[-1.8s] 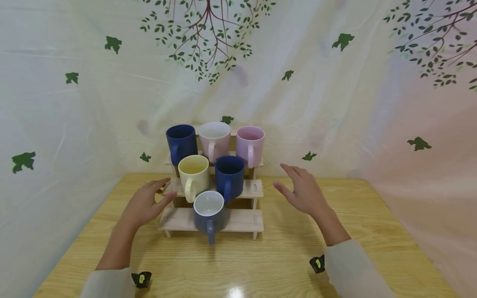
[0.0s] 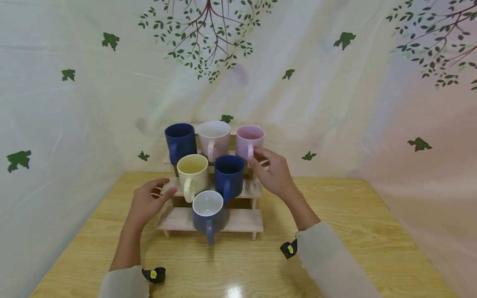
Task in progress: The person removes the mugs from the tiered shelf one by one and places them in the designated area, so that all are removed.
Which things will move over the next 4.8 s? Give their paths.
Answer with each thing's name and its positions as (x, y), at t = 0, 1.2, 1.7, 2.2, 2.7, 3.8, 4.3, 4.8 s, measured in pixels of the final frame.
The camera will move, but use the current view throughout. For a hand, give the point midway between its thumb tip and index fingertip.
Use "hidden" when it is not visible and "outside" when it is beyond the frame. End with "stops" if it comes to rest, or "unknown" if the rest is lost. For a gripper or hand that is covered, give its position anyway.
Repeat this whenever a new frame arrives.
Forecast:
pink mug: (250, 145) (250, 145) (256, 147) (261, 149) (280, 148) (319, 162) (329, 171) (334, 177)
right hand: (250, 156) (251, 152) (268, 154) (279, 153) (296, 152) (328, 168) (335, 174) (340, 180)

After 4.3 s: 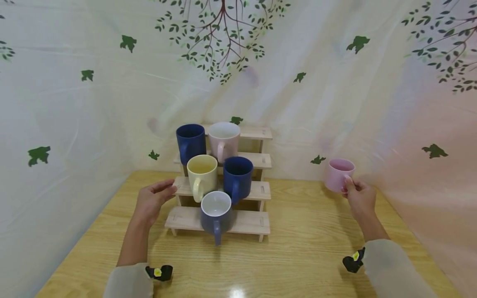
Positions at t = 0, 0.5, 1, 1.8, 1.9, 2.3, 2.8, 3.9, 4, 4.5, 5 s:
pink mug: (339, 175) (344, 182) stops
right hand: (345, 179) (350, 186) (348, 187) (351, 188) (351, 189) (359, 177) (343, 161) (292, 150) (288, 150) (266, 151) (247, 154)

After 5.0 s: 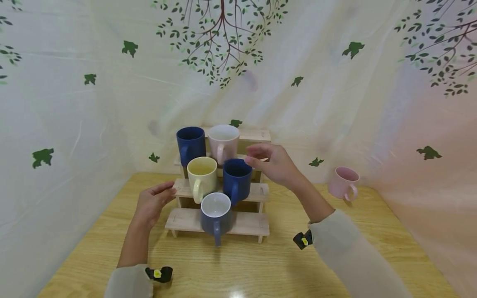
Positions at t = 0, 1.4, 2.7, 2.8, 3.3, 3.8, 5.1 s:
pale pink mug with white interior: (224, 143) (224, 143) (223, 142) (223, 142) (222, 142) (221, 139) (248, 123)
right hand: (246, 156) (219, 157) (218, 154) (218, 153) (218, 150) (218, 150) (245, 132)

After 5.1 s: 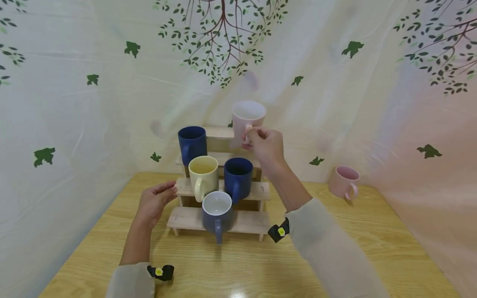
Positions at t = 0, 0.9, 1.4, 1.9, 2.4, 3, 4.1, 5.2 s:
pale pink mug with white interior: (248, 123) (287, 124) (307, 135) (315, 149) (319, 164) (319, 177) stops
right hand: (246, 130) (284, 133) (302, 143) (314, 158) (319, 171) (323, 184) (327, 184) (330, 184)

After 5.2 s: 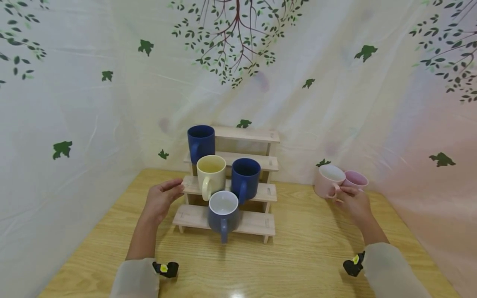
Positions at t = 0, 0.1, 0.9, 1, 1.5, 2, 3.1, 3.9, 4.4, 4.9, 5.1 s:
right hand: (337, 188) (341, 187) (334, 166) (329, 164) (300, 153) (276, 148) (230, 155) (207, 152) (201, 152) (196, 151) (196, 151)

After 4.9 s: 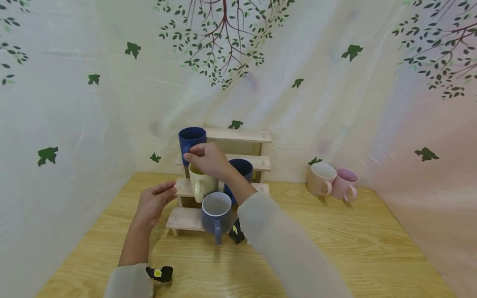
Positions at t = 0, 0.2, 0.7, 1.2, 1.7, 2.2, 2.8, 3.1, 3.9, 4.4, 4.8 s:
navy blue mug: (192, 144) (192, 144) (193, 145) (192, 145) (192, 145) (189, 142) (189, 131) (199, 123) (249, 108) (287, 113) (307, 121)
right hand: (187, 154) (187, 154) (185, 155) (182, 155) (181, 155) (184, 151) (186, 146) (195, 140) (245, 128) (282, 130) (303, 137)

